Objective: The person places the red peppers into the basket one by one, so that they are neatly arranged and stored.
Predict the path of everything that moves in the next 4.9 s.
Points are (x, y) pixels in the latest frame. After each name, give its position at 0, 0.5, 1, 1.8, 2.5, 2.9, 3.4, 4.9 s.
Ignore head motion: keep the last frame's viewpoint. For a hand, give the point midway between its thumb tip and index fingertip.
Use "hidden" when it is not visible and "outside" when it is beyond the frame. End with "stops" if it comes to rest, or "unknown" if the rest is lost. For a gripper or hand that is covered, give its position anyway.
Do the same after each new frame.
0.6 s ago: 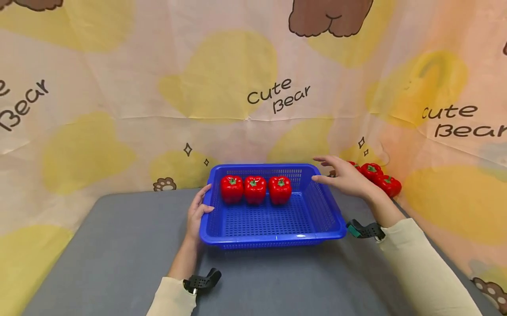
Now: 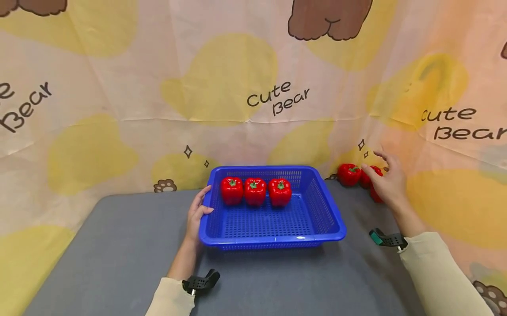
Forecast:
red bell pepper: (380, 191) (380, 191) (377, 190) (367, 192) (350, 170) (323, 169) (309, 179) (301, 191)
right hand: (367, 159) (376, 168) (377, 177) (364, 184) (354, 161) (323, 164) (307, 175) (296, 188)

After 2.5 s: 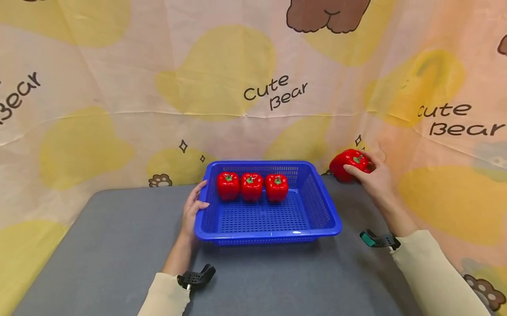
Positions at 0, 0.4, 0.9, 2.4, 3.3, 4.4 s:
red bell pepper: (349, 165) (321, 164) (307, 174) (298, 187) stops
right hand: (351, 157) (320, 159) (304, 171) (293, 184) (340, 158) (339, 167)

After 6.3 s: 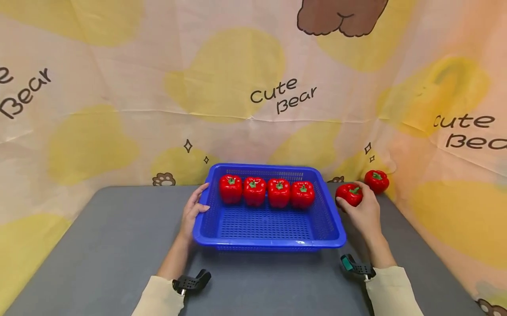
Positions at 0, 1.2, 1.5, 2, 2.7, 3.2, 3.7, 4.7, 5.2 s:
red bell pepper: (349, 196) (314, 199) (311, 202) (307, 212) (304, 213) stops
right hand: (346, 191) (305, 196) (303, 201) (304, 214) (303, 215) (323, 198) (362, 182) (369, 177) (367, 181)

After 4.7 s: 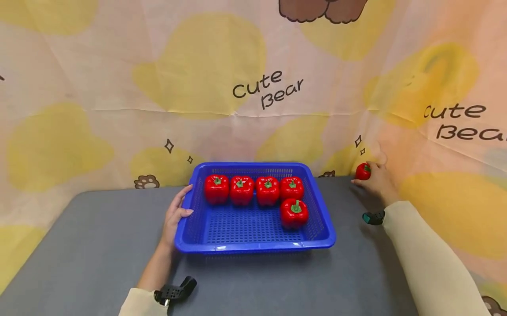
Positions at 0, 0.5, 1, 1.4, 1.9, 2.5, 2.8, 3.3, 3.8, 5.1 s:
red bell pepper: (364, 172) (360, 177) (350, 190) (349, 203) (354, 194) (302, 188) (288, 193) (272, 205) (269, 216) (268, 221)
right hand: (358, 171) (355, 176) (345, 189) (342, 199) (348, 187) (296, 182) (279, 188) (262, 201) (260, 214) (260, 212)

